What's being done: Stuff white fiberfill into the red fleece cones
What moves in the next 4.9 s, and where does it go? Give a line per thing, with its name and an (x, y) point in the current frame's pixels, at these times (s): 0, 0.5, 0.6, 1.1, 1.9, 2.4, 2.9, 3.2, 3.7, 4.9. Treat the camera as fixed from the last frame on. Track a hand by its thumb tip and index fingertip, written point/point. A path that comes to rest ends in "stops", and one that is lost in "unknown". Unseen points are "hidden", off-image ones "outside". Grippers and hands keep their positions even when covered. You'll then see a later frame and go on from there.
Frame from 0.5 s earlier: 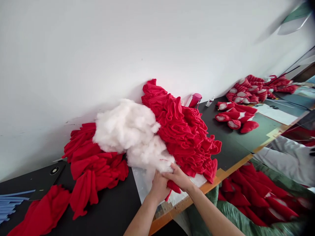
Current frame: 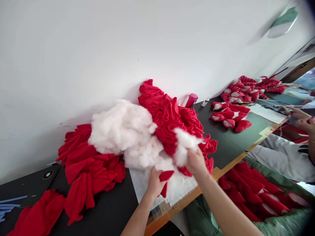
red fleece cone: (165, 178) (138, 176) (139, 177) (141, 180) (140, 178) (143, 174) (139, 183) (125, 178) (138, 184) (144, 178)
tuft of white fiberfill: (185, 145) (161, 194) (152, 190) (151, 189) (150, 189) (146, 188) (142, 188) (140, 187) hidden hidden
left hand: (169, 179)/(165, 174) (128, 163)/(135, 161) (127, 165)/(136, 162) (133, 168)/(142, 165) (136, 177)/(136, 167) (136, 176)/(137, 164) (131, 172)/(128, 164) (118, 170)/(118, 164) (130, 175)/(133, 166) (143, 183)/(140, 176)
right hand: (182, 147)/(183, 142) (165, 198)/(159, 188) (159, 196)/(145, 187) (149, 190)/(137, 191) (152, 192)/(143, 190) (149, 185)/(135, 182) (139, 191)/(125, 185) (145, 196)/(137, 182) (140, 189)/(131, 182) (154, 181)/(153, 180)

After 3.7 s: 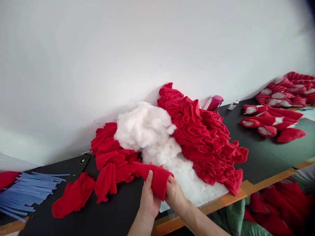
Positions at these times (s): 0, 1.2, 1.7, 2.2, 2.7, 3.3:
red fleece cone: (157, 180) (164, 175) (167, 173) (162, 176) (169, 179) (165, 182)
left hand: (151, 169)/(152, 163) (163, 180)/(160, 172) (162, 178)/(158, 170) (157, 173)/(155, 175) (158, 179)/(157, 168) (153, 169)/(155, 168)
right hand: (159, 185)/(151, 176) (173, 180)/(173, 179) (171, 175)/(172, 174) (169, 183)/(170, 183) (173, 178)/(172, 172) (171, 179)/(176, 177)

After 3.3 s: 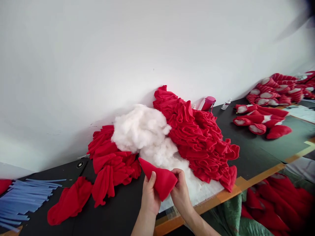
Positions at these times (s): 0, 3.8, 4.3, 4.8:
red fleece cone: (161, 180) (149, 182) (145, 180) (147, 177)
right hand: (167, 177)/(172, 175) (155, 198)/(142, 190) (157, 195)/(146, 190) (162, 183)/(159, 174)

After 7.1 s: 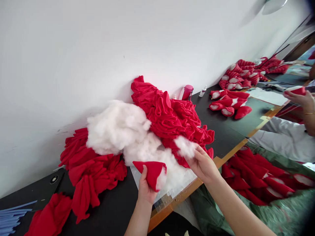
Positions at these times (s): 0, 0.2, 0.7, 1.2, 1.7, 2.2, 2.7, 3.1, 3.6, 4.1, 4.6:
red fleece cone: (153, 173) (148, 174) (144, 184) (143, 178) (140, 183) (119, 203) (107, 232) outside (114, 223) (106, 211) (113, 216)
small tuft of white fiberfill: (185, 147) (160, 181) hidden hidden hidden hidden hidden hidden hidden hidden hidden
left hand: (148, 163)/(153, 163) (139, 166)/(149, 163) (140, 174)/(146, 172) (136, 186)/(134, 183) (140, 188)/(134, 178) (112, 212)/(109, 210) (104, 230)/(102, 226) (104, 235)/(105, 228) (101, 228)/(96, 217) (103, 202)/(109, 193) (118, 216)/(118, 195)
right hand: (190, 148)/(189, 148) (170, 182)/(165, 186) (156, 179)/(150, 173) (153, 176)/(154, 175) (147, 178)/(146, 175) (131, 203)/(127, 197) (108, 233)/(110, 217) outside/(110, 231) (127, 214)/(126, 206) (120, 232)/(117, 217) (124, 235)/(114, 220)

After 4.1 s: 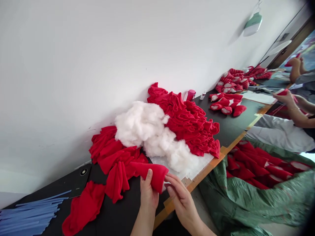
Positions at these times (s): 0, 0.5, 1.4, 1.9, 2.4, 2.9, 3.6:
red fleece cone: (153, 175) (159, 178) (178, 186) (187, 196) hidden hidden hidden
small tuft of white fiberfill: hidden hidden hidden hidden hidden (191, 164) (199, 144)
left hand: (151, 168)/(149, 166) (164, 175)/(156, 168) (174, 183)/(178, 181) (189, 204)/(187, 194) (155, 184)/(158, 179) (138, 199)/(137, 195) (184, 163)/(186, 158)
right hand: (168, 185)/(163, 177) (171, 188)/(162, 178) (194, 211)/(194, 197) (206, 218)/(205, 214) outside (192, 169)/(190, 161) (199, 143)/(197, 144)

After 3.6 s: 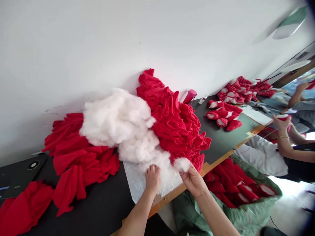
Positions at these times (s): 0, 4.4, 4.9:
left hand: (159, 177)/(163, 171) outside/(89, 206) (87, 218)/(95, 202)
right hand: (182, 164)/(179, 162) outside unknown

